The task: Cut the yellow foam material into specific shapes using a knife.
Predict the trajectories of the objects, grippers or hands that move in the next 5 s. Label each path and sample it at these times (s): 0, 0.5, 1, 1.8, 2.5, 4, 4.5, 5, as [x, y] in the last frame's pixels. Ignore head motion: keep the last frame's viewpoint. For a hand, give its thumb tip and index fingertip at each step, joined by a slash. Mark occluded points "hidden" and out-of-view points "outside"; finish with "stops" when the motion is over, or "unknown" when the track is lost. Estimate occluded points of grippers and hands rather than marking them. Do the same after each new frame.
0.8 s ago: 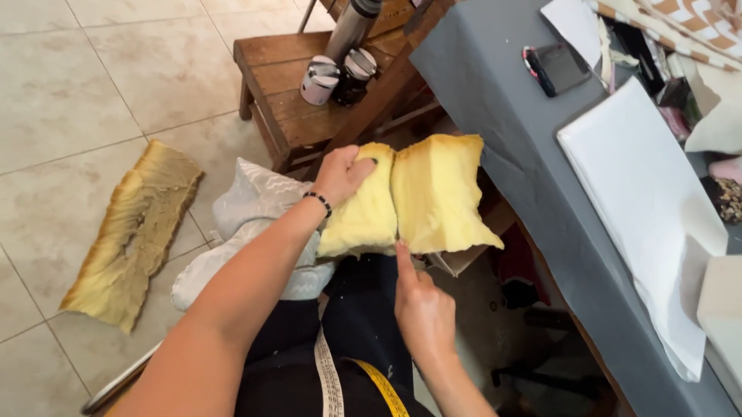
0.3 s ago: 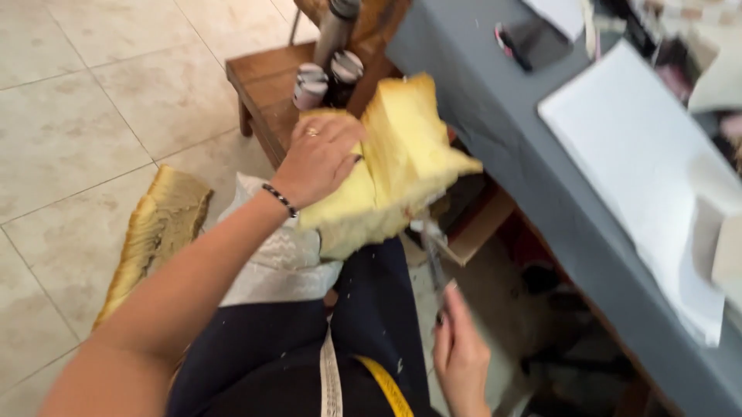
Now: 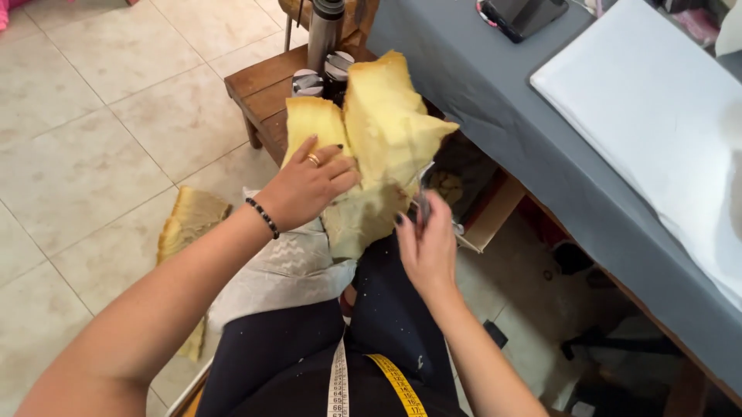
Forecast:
long knife with dark handle: [423, 203] [434, 84] [380, 184] [387, 245] [354, 178] [359, 246] [359, 208] [319, 170]
left hand: [347, 192]/[350, 178] [353, 173]/[364, 152] [343, 188]/[341, 169] [350, 193]/[345, 180] [340, 160]/[314, 134] [317, 168]/[306, 119] [346, 165]/[310, 137] [322, 185]/[312, 172]
right hand: [402, 218]/[423, 193] [402, 150]/[439, 118] [406, 234]/[396, 205] [414, 297]/[402, 268] [382, 222]/[367, 198] [380, 295]/[367, 264] [391, 265]/[374, 232] [345, 202]/[335, 180]

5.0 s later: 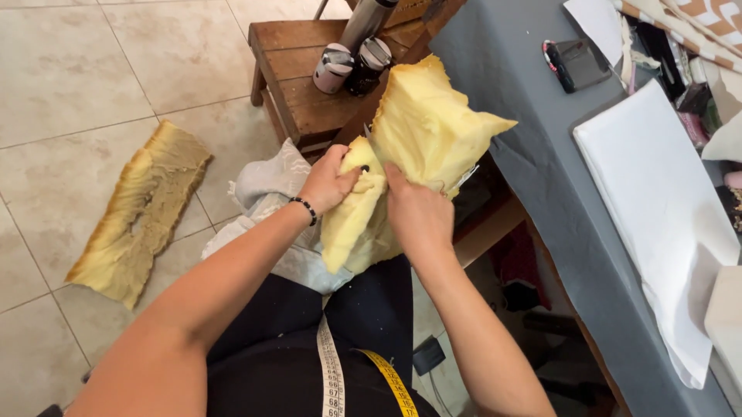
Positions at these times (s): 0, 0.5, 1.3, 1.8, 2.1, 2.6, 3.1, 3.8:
large yellow foam piece: [400, 156] [413, 180] [409, 162] [400, 153] [407, 153] [408, 154] [410, 163] [402, 165]
long knife with dark handle: [377, 154] [392, 233] [400, 117] [416, 107] [436, 163] [368, 149] [405, 285] [390, 188]
left hand: [362, 168]/[351, 152] [364, 174]/[360, 154] [384, 189]/[352, 162] [365, 175]/[361, 155] [368, 178]/[363, 157] [363, 186]/[363, 169] [362, 173]/[354, 157] [364, 225]/[356, 185]
right hand: [394, 191]/[387, 168] [398, 276]/[394, 241] [413, 166]/[434, 147] [420, 147]/[443, 127] [440, 179]/[437, 157] [383, 168]/[370, 156] [426, 335]/[419, 298] [406, 227]/[400, 202]

